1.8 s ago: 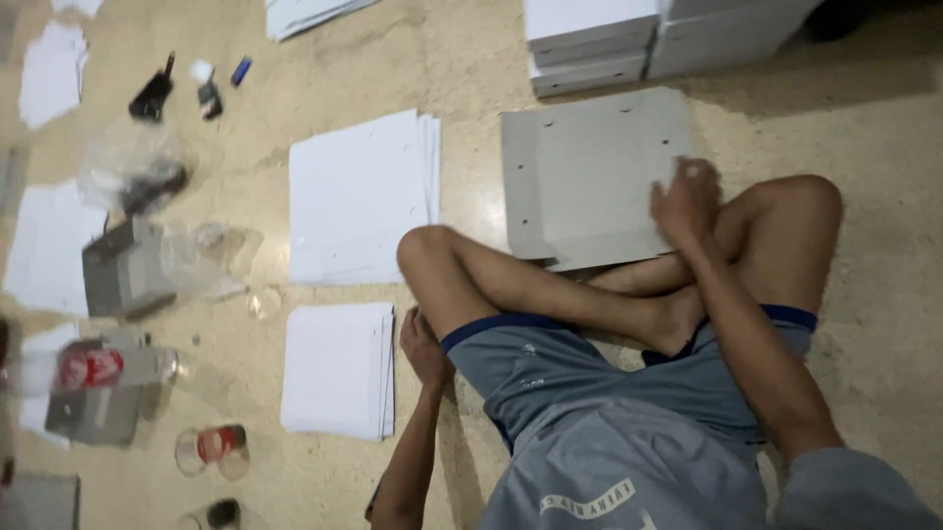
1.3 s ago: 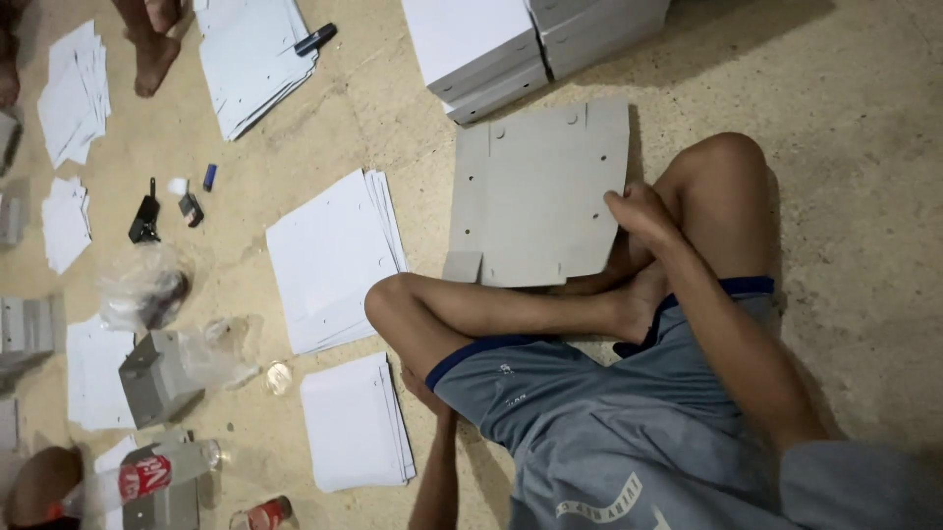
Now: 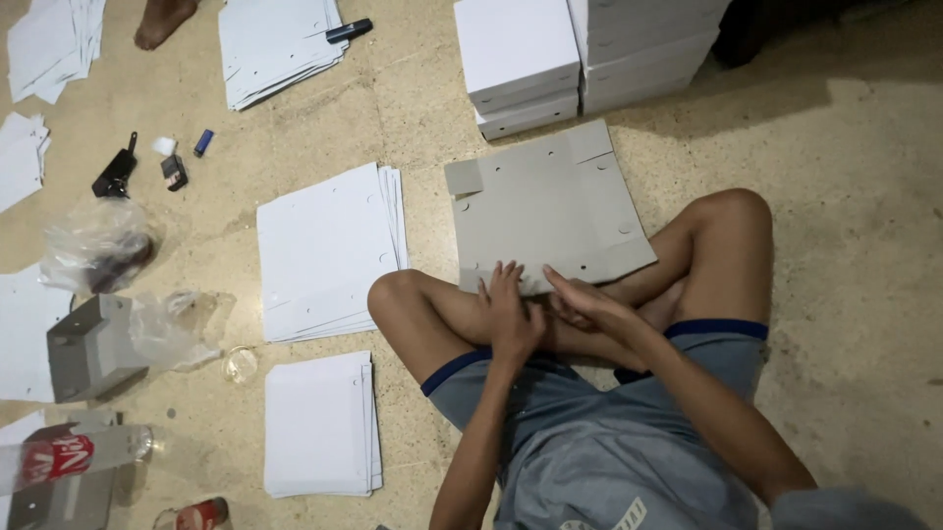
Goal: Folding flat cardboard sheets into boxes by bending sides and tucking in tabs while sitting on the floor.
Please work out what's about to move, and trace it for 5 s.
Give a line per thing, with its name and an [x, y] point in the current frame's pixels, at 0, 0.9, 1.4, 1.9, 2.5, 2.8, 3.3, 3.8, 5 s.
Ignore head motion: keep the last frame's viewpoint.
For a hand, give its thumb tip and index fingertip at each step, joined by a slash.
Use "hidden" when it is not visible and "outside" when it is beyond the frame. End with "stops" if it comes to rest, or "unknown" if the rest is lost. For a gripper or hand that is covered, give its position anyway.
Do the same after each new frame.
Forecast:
grey cardboard box blank: [548, 209] [517, 209] [507, 205] [503, 205] [494, 197] stops
left hand: [531, 307]/[523, 267] [600, 275]/[592, 252] [577, 268]/[575, 267] [557, 258]/[559, 263] [545, 233]/[542, 245] [535, 227]/[535, 246] [539, 247]/[546, 244] stops
right hand: [549, 267]/[564, 313] [600, 228]/[612, 230] [598, 228]/[602, 237] [581, 229]/[596, 240] [561, 249]/[568, 260] [560, 246]/[568, 258] [559, 246]/[565, 257] [548, 238]/[558, 247] [547, 248]/[556, 257]

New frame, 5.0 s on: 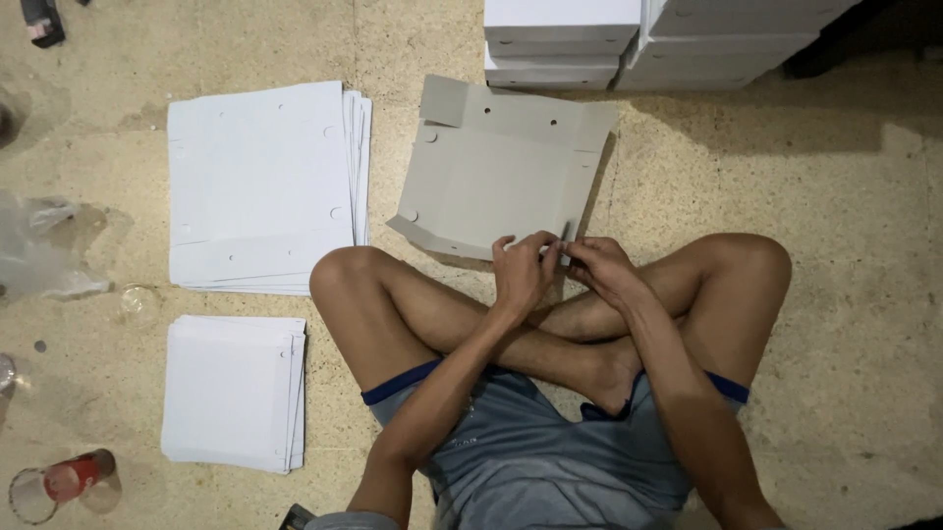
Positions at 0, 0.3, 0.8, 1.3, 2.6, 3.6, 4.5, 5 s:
grey cardboard box blank: [504, 175] [511, 179] [515, 191] [519, 188] [499, 210] [497, 208] stops
left hand: [555, 244]/[555, 244] [562, 248]/[566, 247] [572, 276]/[568, 269] [660, 137]/[619, 101] [581, 202]/[589, 186] [575, 215]/[589, 185] [580, 201]/[585, 189] [577, 199]/[582, 190]
right hand: [559, 244]/[566, 255] [568, 246]/[569, 262] [579, 236]/[584, 265] [620, 193]/[618, 181] [606, 190]/[606, 210] [605, 191]/[607, 210] [592, 197]/[600, 215] [594, 194]/[604, 211]

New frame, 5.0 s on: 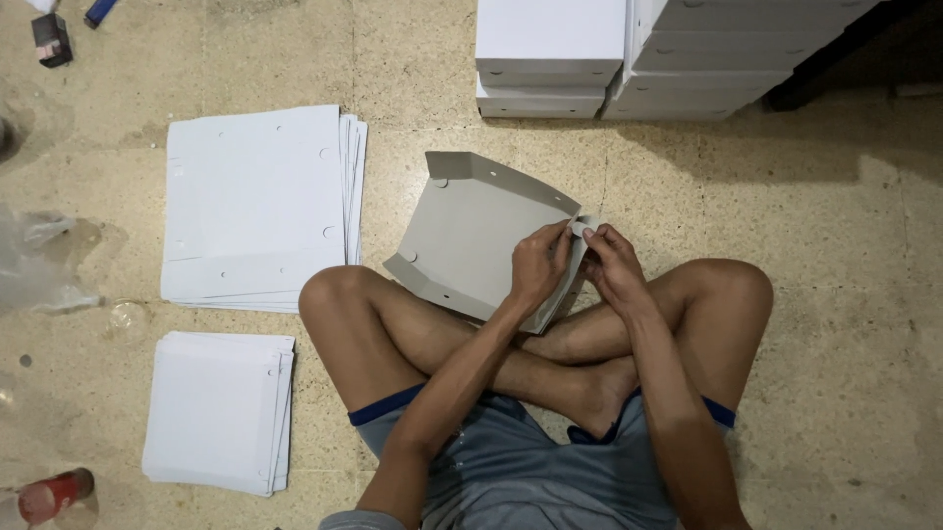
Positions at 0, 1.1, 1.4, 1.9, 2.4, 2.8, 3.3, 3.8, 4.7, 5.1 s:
grey cardboard box blank: [482, 240] [484, 243] [485, 241] [484, 241] [484, 238] [496, 229] [505, 217] [517, 228] [524, 235] [523, 240]
left hand: [567, 232]/[571, 223] [567, 238]/[575, 227] [571, 238]/[576, 230] [571, 242]/[576, 232] [575, 245]/[582, 232] [589, 257]/[594, 236] [587, 260]/[589, 259] [580, 295]/[576, 304] [459, 180]/[470, 175] [461, 179]/[470, 187]
right hand: [583, 227]/[593, 244] [580, 232]/[592, 251] [582, 232]/[595, 250] [582, 233]/[593, 251] [581, 231]/[589, 250] [611, 233]/[597, 258] [639, 220]/[623, 222] [587, 228]/[590, 213] [588, 175]/[581, 167] [577, 183]/[568, 190]

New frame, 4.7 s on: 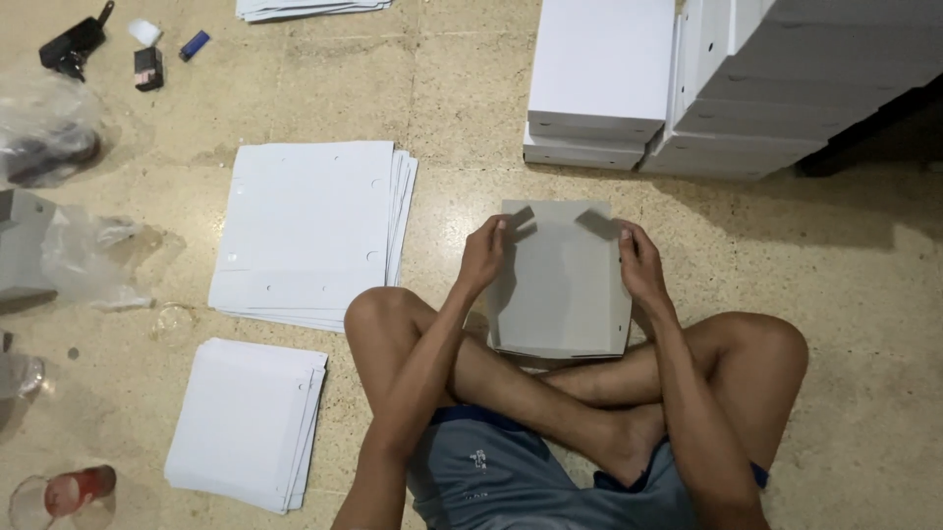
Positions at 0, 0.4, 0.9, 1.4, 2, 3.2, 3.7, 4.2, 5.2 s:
grey cardboard box blank: [558, 280] [556, 285] [553, 284] [555, 293] [558, 296] [557, 276] [565, 294] [561, 282] [540, 293]
left hand: [500, 223]/[510, 218] [502, 221]/[509, 230] [510, 220]/[513, 227] [508, 228]/[507, 233] [511, 230]/[514, 231] [484, 209]/[484, 207] [498, 250]/[499, 239] [591, 338]/[591, 321] [581, 355]/[583, 347]
right hand: [625, 229]/[617, 220] [613, 235]/[603, 241] [603, 238]/[599, 244] [607, 234]/[619, 227] [602, 234]/[601, 239] [631, 235]/[636, 244] [640, 304]/[647, 309] [627, 330]/[627, 333] [594, 351]/[594, 350]

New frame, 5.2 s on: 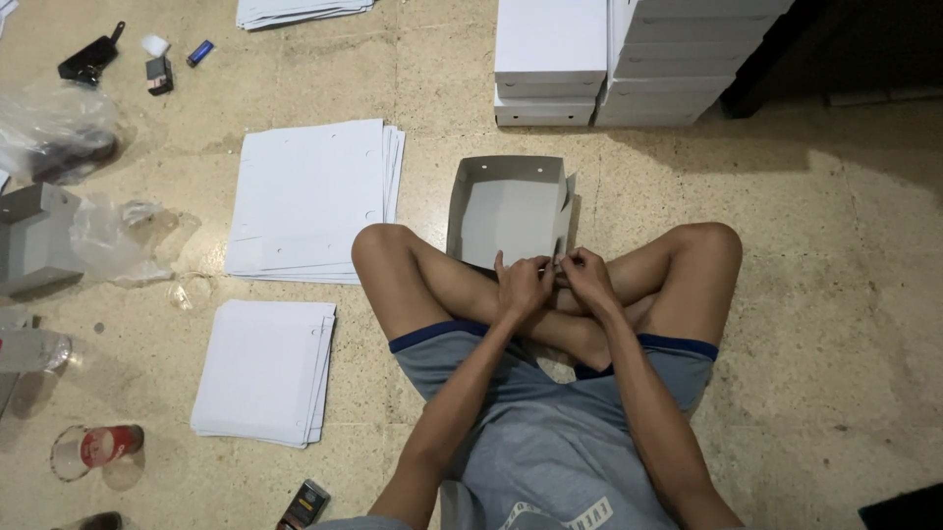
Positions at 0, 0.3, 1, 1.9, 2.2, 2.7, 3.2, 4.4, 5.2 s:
left hand: [548, 267]/[550, 265] [547, 267]/[548, 263] [545, 262]/[549, 256] [550, 269]/[556, 255] [549, 268]/[553, 256] [542, 266]/[543, 266] [544, 264]/[544, 267] [558, 183]/[557, 180] [556, 187]/[558, 182]
right hand: [558, 259]/[559, 264] [559, 260]/[560, 265] [553, 254]/[557, 262] [561, 260]/[565, 265] [555, 251]/[552, 260] [567, 243]/[554, 258] [566, 241]/[554, 253] [575, 188]/[573, 192] [570, 179]/[568, 191]

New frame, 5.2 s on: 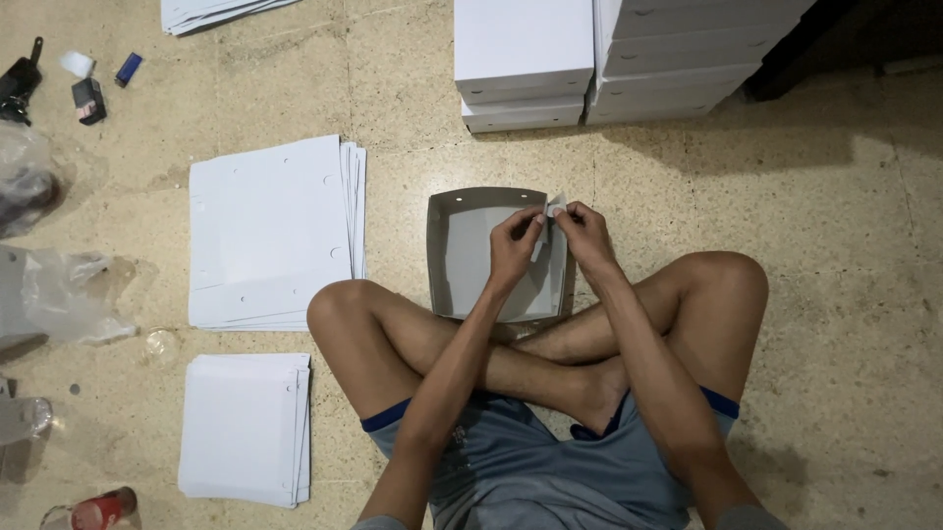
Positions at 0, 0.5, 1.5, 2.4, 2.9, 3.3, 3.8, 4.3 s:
grey cardboard box blank: [497, 255] [489, 253] [518, 267] [518, 270] [516, 268] [525, 227] [518, 214] [522, 236]
left hand: [540, 219]/[543, 210] [548, 220]/[550, 203] [463, 215]/[467, 209] [462, 228]/[464, 215] [464, 227]/[464, 213] [434, 228]/[400, 221] [513, 270]/[464, 234] [482, 272]/[457, 243]
right hand: [556, 209]/[556, 223] [559, 205]/[550, 212] [555, 212]/[558, 193] [552, 219]/[552, 202] [555, 219]/[552, 201] [588, 206]/[600, 181] [574, 237]/[590, 218] [585, 276]/[590, 240]

